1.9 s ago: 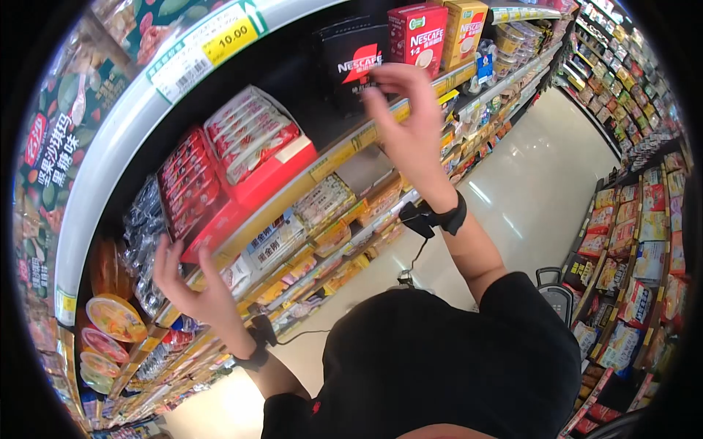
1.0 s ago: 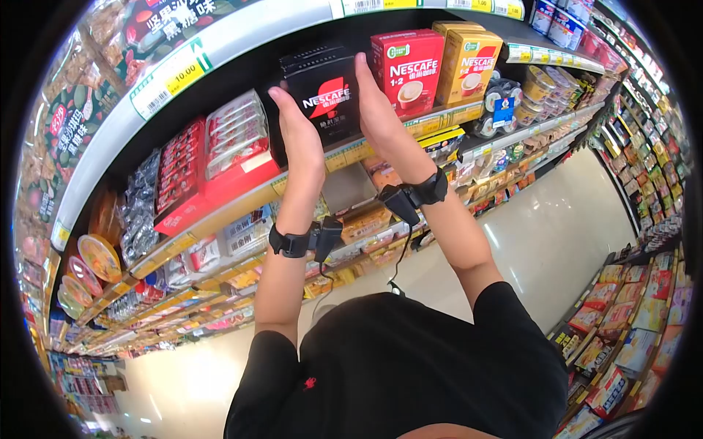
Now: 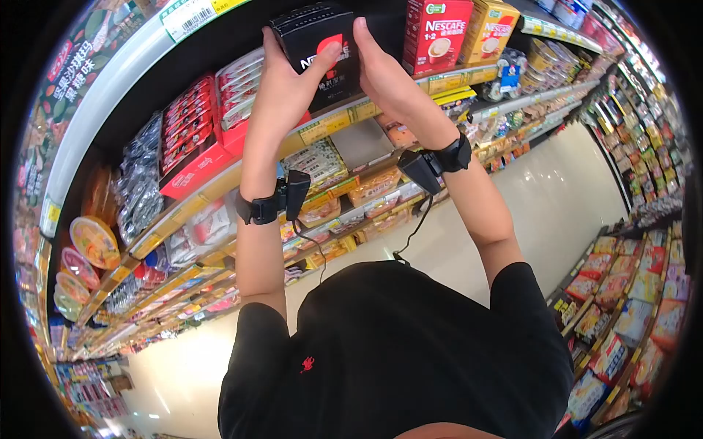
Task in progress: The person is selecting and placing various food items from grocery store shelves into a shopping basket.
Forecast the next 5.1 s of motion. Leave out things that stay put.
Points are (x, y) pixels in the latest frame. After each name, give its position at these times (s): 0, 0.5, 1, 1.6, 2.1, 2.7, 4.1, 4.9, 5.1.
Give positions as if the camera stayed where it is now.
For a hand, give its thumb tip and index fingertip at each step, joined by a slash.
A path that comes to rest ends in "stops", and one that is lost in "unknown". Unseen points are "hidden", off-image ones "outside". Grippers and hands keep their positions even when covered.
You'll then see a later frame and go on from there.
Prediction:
black Nescafe coffee box: (325, 64) (325, 61) (323, 57) (323, 57) (322, 52) (322, 51) (312, 60) stops
black Nescafe coffee box: (311, 16) (311, 19) (312, 22) (368, 39) (372, 31) (380, 41) (368, 51) (375, 41) (375, 41)
black Nescafe coffee box: (312, 9) (310, 9) (308, 9) (308, 9) (308, 9) (308, 9) hidden (262, 32) (223, 62)
left hand: (340, 48)/(299, 29) (329, 70)/(264, 40) (356, 65)/(278, 44) (363, 56)/(288, 43) (361, 55)/(276, 39) (363, 55)/(283, 33) (262, 85)/(260, 49) (237, 61)/(243, 25) (222, 108)/(228, 72)
right hand: (363, 23)/(329, 34) (365, 10)/(342, 24) (348, 13)/(321, 26) (374, 19)/(370, 5) (379, 6)/(370, 0) (400, 18)/(389, 9) outside/(360, 9) (429, 15)/outside (425, 36)/(423, 6)

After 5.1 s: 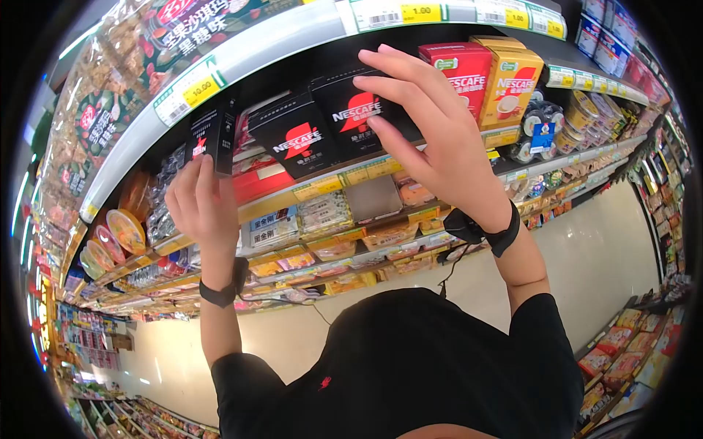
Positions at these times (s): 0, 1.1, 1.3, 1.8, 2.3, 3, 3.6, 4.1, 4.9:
black Nescafe coffee box: (212, 137) (211, 277) (181, 243) (186, 171) (181, 175) (189, 159) (189, 155) (239, 130) (217, 144)
bunch of silver snack packets: (165, 195) (165, 195) (165, 195) (187, 189) (184, 190) (154, 205) (147, 203) stops
left hand: (215, 173)/(210, 153) (209, 303)/(186, 273) (155, 232)/(145, 209) (193, 162)/(199, 135) (190, 164)/(192, 141) (174, 225)/(170, 185) (176, 224)/(168, 191) (184, 218)/(172, 186) (178, 221)/(174, 191)
right hand: (378, 119)/(365, 88) (253, 282)/(231, 252) (191, 258)/(192, 213) (166, 173)/(185, 168) (159, 176)/(175, 170) (169, 155)/(179, 153) (165, 155)/(186, 149) (223, 115)/(225, 124) (198, 131)/(203, 138)

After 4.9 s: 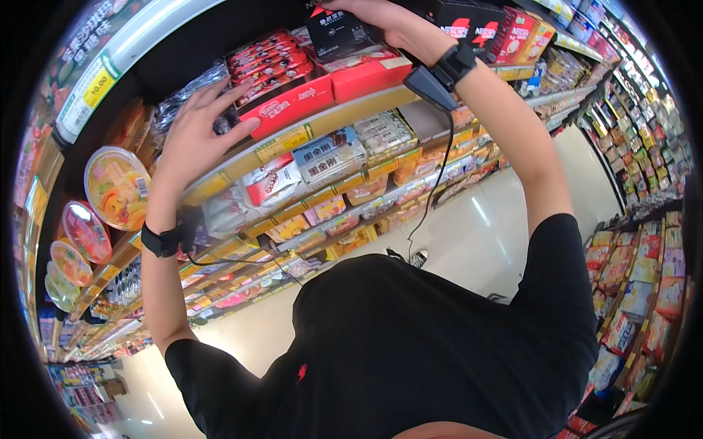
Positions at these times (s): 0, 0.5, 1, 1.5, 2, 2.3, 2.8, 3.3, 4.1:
black Nescafe coffee box: (338, 26) (260, 32) (262, 35) (342, 22) (349, 27) (372, 60) (536, 76) (551, 66) (517, 41)
bunch of silver snack packets: (192, 104) (170, 133) (175, 125) (184, 121) (193, 112) (203, 100) (203, 100) hidden hidden
left hand: (251, 124)/(246, 82) (270, 113)/(247, 76) (263, 119)/(226, 101) (265, 122)/(228, 106) (260, 119)/(235, 106) (268, 102)/(246, 67) (469, 26)/outside (488, 21)/outside (484, 19)/outside
right hand: (328, 3)/(317, 17) (242, 19)/(236, 26) (249, 30)/(240, 30) outside/(326, 11) (347, 4)/(340, 18) (393, 44)/(378, 54) (547, 76)/(547, 55) (565, 56)/(564, 49) (532, 36)/(534, 20)

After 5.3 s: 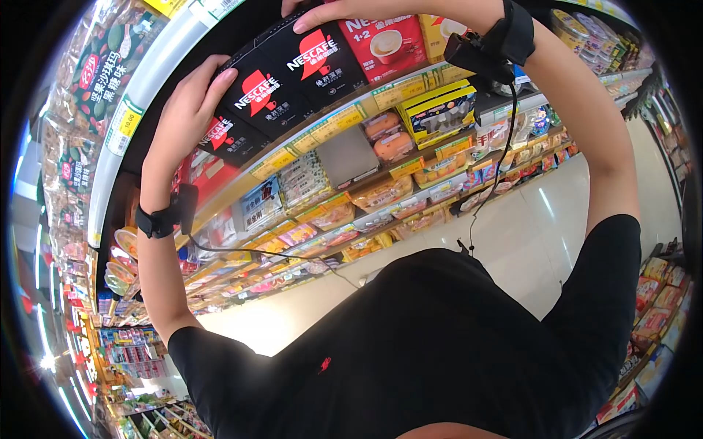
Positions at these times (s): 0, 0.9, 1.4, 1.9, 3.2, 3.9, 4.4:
red Nescafe 1+2 box: (383, 42) (387, 24) (391, 26) (387, 29) (381, 35) stops
yellow Nescafe box: (442, 35) (457, 14) (455, 13) (455, 17) outside stops
left hand: (230, 71)/(227, 66) outside outside (366, 10)/outside (252, 81)/(240, 53) (244, 85)/(231, 63) (213, 129)/(202, 102)
right hand: (305, 26)/(303, 11) outside outside outside (313, 43)/(300, 7) (276, 47)/(258, 19) (244, 68)/(240, 48)

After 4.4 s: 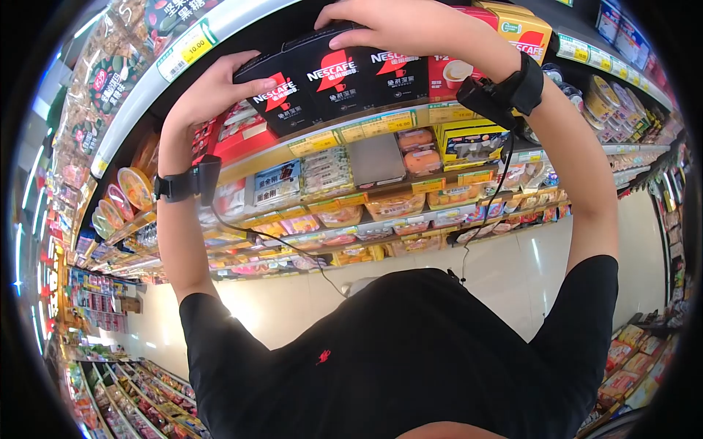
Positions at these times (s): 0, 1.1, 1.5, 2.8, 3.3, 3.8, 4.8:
red display tray of white wafer bars: (242, 130) (242, 130) (242, 130) (233, 117) (233, 115) (234, 113) (196, 164)
left hand: (276, 88)/(266, 61) (270, 83)/(271, 52) (184, 156)/(182, 137) (187, 182)/(189, 171) (190, 180)/(188, 172) stops
right hand: (340, 41)/(336, 22) (350, 42)/(332, 19) (303, 149)/(274, 118) (229, 163)/(218, 149) (232, 163)/(219, 148) (234, 162)/(220, 148) (212, 158)/(203, 138)

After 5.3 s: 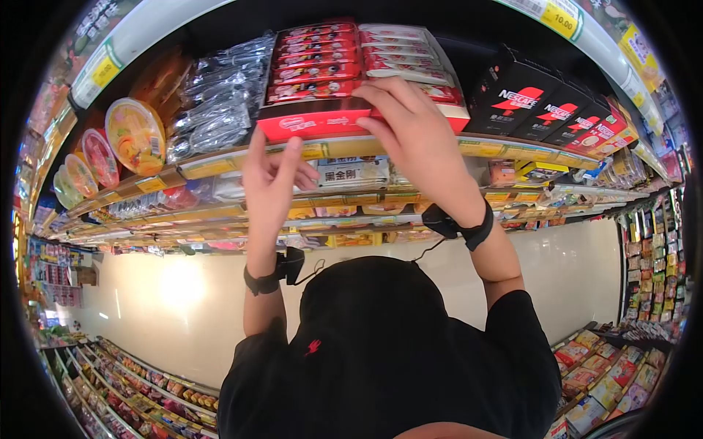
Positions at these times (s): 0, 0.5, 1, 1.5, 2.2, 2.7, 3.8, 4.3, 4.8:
red display tray of red wafer bars: (314, 82) (311, 85) (273, 116) stops
bunch of silver snack packets: (220, 99) (220, 99) (220, 110) (228, 101) (229, 98) (233, 95) stops
large orange fruit jelly cup: (135, 136) (135, 136) (135, 136) (135, 136) (135, 136) (135, 136) (136, 138) (113, 172) (129, 165)
left hand: (298, 138)/(286, 119) (258, 166)/(247, 135) (196, 165)/(178, 145) (209, 160)/(184, 142) (216, 149)/(189, 131) (207, 143)/(176, 129) (226, 256)/(212, 243) (154, 274)/(139, 262) (127, 204)/(112, 188)
right hand: (367, 122)/(365, 93) (361, 118)/(352, 85) (182, 127)/(186, 68) (188, 125)/(201, 69) (202, 115)/(202, 68) (197, 106)/(216, 63) (146, 120)/(141, 103) (119, 167)/(120, 150) (133, 178)/(128, 146)

